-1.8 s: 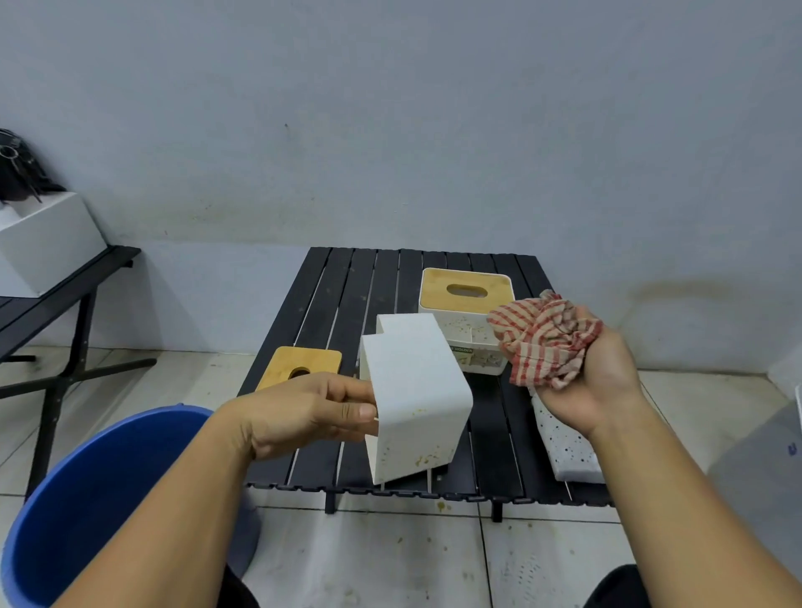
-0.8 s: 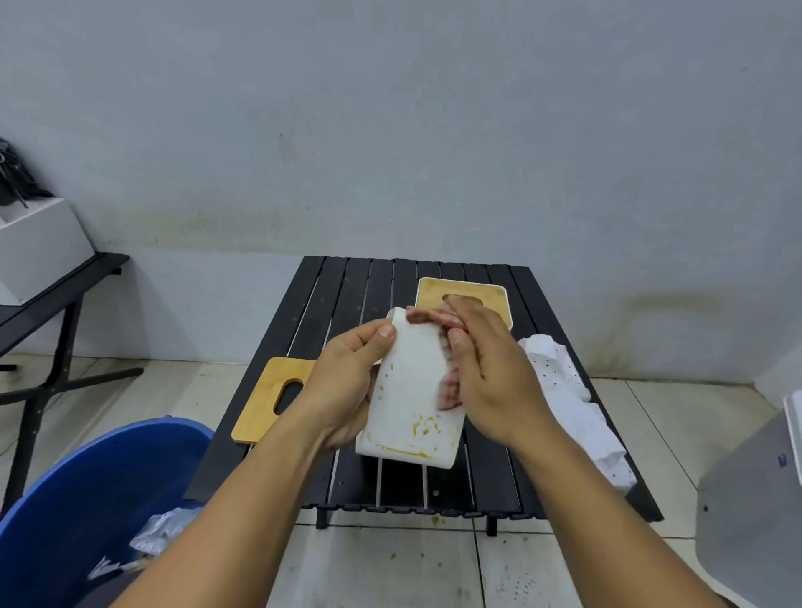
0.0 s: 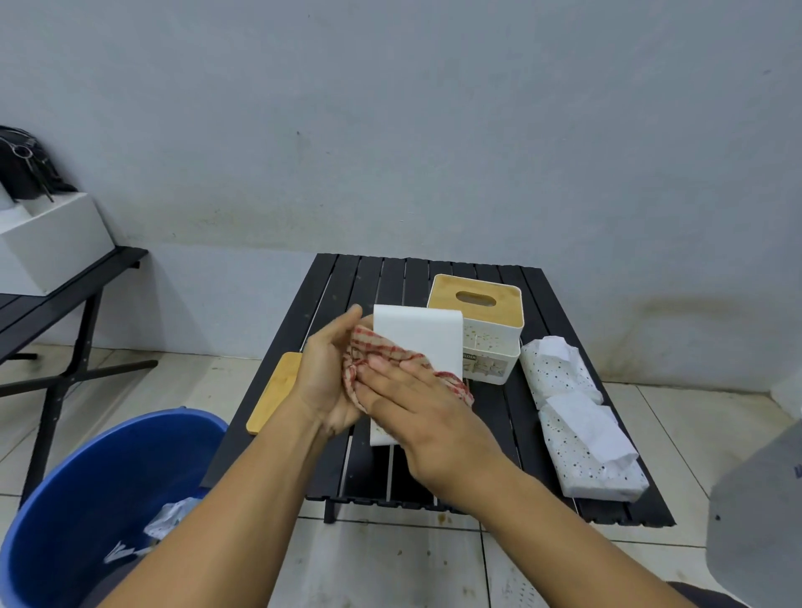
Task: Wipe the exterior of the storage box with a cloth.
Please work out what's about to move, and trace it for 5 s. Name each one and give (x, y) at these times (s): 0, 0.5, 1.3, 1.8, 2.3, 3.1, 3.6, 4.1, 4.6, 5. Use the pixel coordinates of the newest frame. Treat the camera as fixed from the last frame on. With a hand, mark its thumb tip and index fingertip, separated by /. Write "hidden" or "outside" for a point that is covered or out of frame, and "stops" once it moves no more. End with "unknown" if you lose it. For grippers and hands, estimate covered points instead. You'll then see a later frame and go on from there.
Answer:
white plastic storage box without lid: (417, 364) (401, 393) (431, 392) (427, 393) (433, 380) (432, 393) (423, 401) (419, 407) (420, 387) (424, 397)
red and white checked cloth: (391, 360) (477, 332) (441, 358) (393, 373) (403, 448) (557, 369) (439, 345) (385, 330) (384, 428) (571, 366)
left hand: (368, 312)/(406, 331) (379, 310)/(405, 321) (389, 342)/(417, 332) (395, 343)/(419, 335) (388, 344)/(415, 335) (392, 342)/(415, 346) (392, 336)/(412, 340) (387, 334)/(408, 332) (377, 338)/(397, 342) (382, 346)/(397, 347)
right hand: (395, 415)/(355, 384) (512, 325)/(498, 291) (442, 334)/(439, 308) (415, 385)/(383, 354) (430, 429)/(392, 410) (613, 338)/(557, 324) (451, 336)/(439, 317) (395, 343)/(378, 320) (404, 431)/(379, 412) (601, 324)/(557, 324)

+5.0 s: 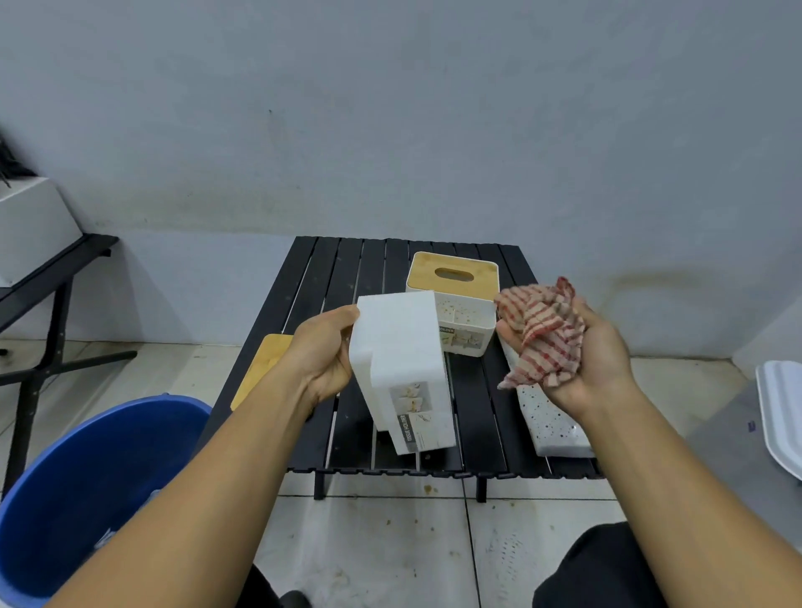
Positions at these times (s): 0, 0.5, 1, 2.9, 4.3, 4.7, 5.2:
white plastic storage box without lid: (403, 370) (385, 376) (385, 368) (403, 333) (408, 366) (418, 370) (433, 373)
red and white checked cloth: (541, 333) (387, 302) (434, 332) (360, 334) (465, 385) (510, 391) (533, 404)
left hand: (361, 322)/(376, 322) (334, 334)/(355, 316) (318, 338)/(342, 320) (335, 351)/(347, 336) (374, 335)/(384, 273) (440, 358)/(453, 285) (491, 393)/(511, 345)
right hand: (568, 292)/(528, 294) (401, 292)/(395, 267) (446, 330)/(426, 321) (372, 371)/(373, 323) (442, 308)/(425, 299) (467, 318)/(447, 336) (503, 357)/(482, 361)

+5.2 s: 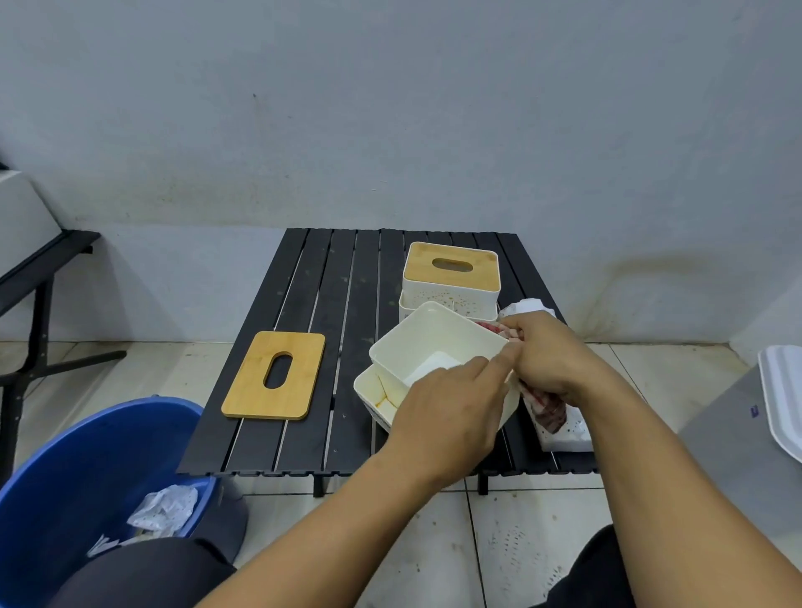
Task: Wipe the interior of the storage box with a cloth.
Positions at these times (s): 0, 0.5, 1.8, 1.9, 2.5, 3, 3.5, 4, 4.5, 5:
white plastic storage box without lid: (434, 370) (427, 388) (426, 394) (427, 394) (425, 393) (431, 396) (434, 395) (433, 396) (427, 394) (417, 396)
red and white checked cloth: (539, 399) (469, 316) (395, 381) (393, 385) (380, 346) (391, 391) (431, 388) (430, 388) (410, 369) (403, 362)
left hand: (496, 390)/(517, 338) (347, 319)/(343, 302) (366, 341)/(381, 323) (366, 342)/(383, 325) (368, 341)/(380, 327) (366, 341)/(381, 329) (373, 339)/(377, 313) (369, 340)/(374, 314) (363, 343)/(364, 318) (362, 347)/(354, 339)
right hand: (507, 350)/(485, 355) (462, 332)/(453, 306) (424, 390)/(398, 382) (412, 390)/(390, 383) (378, 329)/(378, 314) (392, 396)/(380, 398) (431, 384)/(434, 367) (433, 384)/(436, 367) (421, 344)/(423, 337) (414, 342)/(409, 331)

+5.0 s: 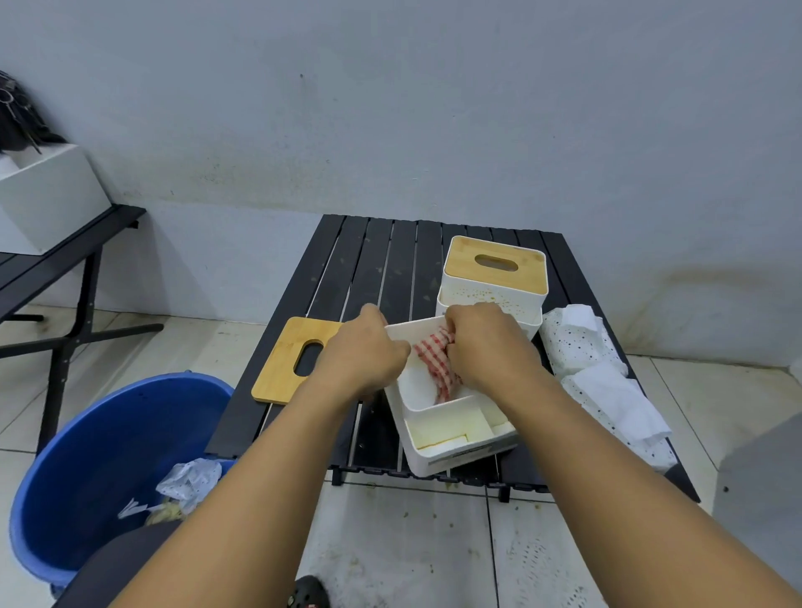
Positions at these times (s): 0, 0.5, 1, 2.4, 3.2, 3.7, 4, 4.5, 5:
white plastic storage box without lid: (451, 399) (453, 402) (454, 385) (456, 371) (459, 370) (447, 380) (456, 381) (453, 379) (443, 378)
red and white checked cloth: (439, 361) (435, 368) (420, 356) (422, 339) (423, 338) (406, 391) (424, 344) (418, 351) (433, 368)
left hand: (397, 342)/(389, 333) (396, 339)/(396, 352) (398, 343)/(412, 308) (401, 340)/(401, 306) (407, 339)/(407, 304) (403, 345)/(402, 290) (384, 332)/(393, 327) (389, 331)/(387, 344) (382, 331)/(376, 352)
right hand: (452, 341)/(447, 329) (438, 399)/(434, 398) (430, 398)/(422, 385) (409, 365)/(405, 366) (415, 375)/(415, 358) (412, 385)/(423, 400) (425, 367)/(423, 369) (426, 373)/(426, 353) (451, 393)/(444, 383)

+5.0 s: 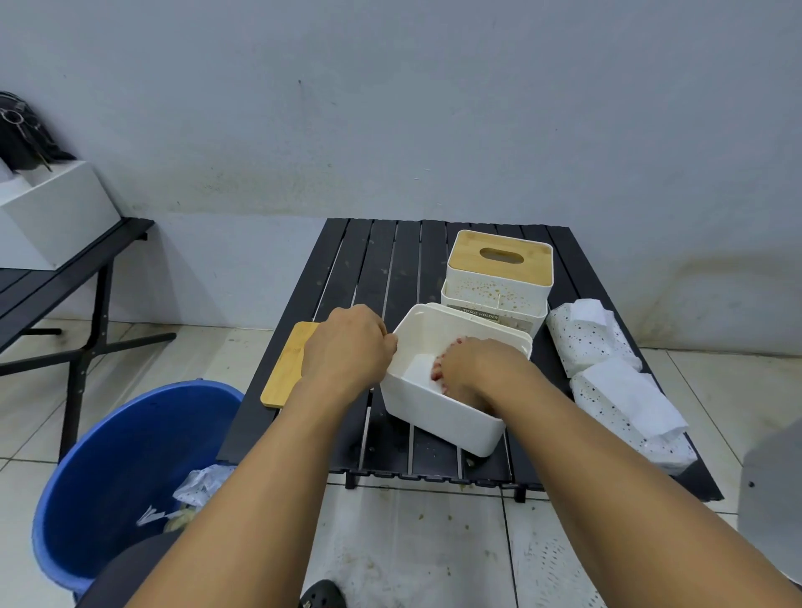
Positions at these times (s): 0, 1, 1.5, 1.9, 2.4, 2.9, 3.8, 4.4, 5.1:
white plastic storage box without lid: (451, 379) (448, 373) (451, 370) (444, 369) (458, 376) (462, 376) (432, 367) (430, 372) (433, 353)
red and white checked cloth: (441, 369) (424, 346) (446, 343) (440, 364) (421, 363) (427, 372) (497, 411) (490, 336) (516, 313)
left hand: (387, 333)/(382, 354) (398, 356)/(407, 308) (398, 359)/(410, 324) (395, 360)/(402, 317) (407, 361)/(409, 312) (406, 360)/(413, 310) (373, 341)/(395, 317) (369, 325)/(386, 300) (389, 320)/(357, 287)
right hand: (460, 394)/(453, 384) (432, 346)/(437, 343) (452, 336)/(435, 338) (438, 373)/(446, 362) (420, 394)/(429, 390) (438, 392)/(433, 381) (474, 404)/(476, 382) (497, 339)/(483, 310) (536, 303)/(517, 275)

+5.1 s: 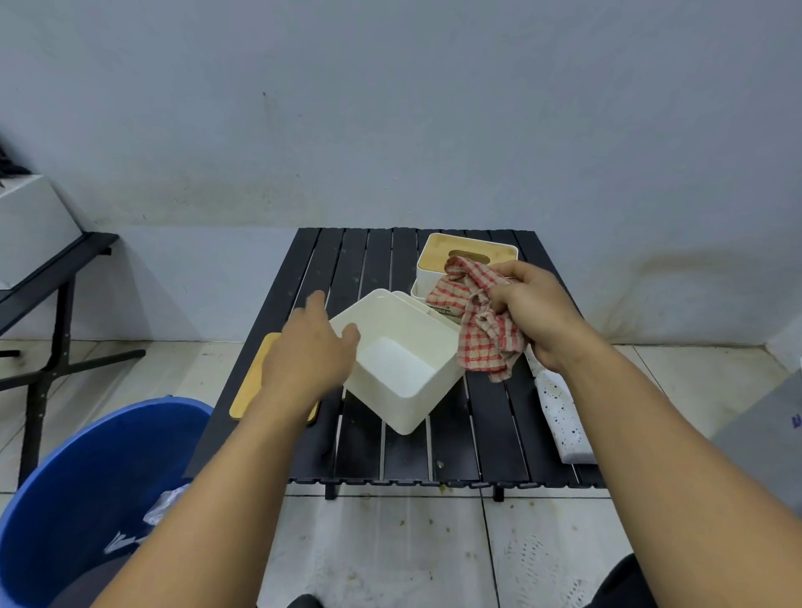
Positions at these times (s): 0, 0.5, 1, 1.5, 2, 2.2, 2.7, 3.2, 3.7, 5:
white plastic storage box without lid: (401, 359) (393, 359) (390, 349) (385, 377) (391, 353) (394, 355) (394, 354) (408, 355) (400, 348) (411, 351)
red and white checked cloth: (479, 316) (479, 315) (489, 318) (488, 329) (428, 371) (421, 373) (426, 370) (527, 319) (420, 371) (416, 361)
left hand: (356, 328)/(324, 297) (343, 325)/(316, 278) (431, 373)/(418, 358) (380, 388)/(399, 371) (366, 366)/(400, 351) (367, 362)/(401, 349) (368, 363)/(399, 343) (371, 355)/(398, 342) (351, 358)/(380, 369) (369, 357)/(400, 362)
right hand: (496, 306)/(479, 280) (493, 300)/(483, 275) (505, 302)/(498, 279) (487, 296)/(510, 291) (440, 423)/(431, 391) (440, 420)/(437, 398) (454, 402)/(447, 403) (538, 305)/(540, 290) (392, 426)/(381, 398) (446, 359)/(435, 344)

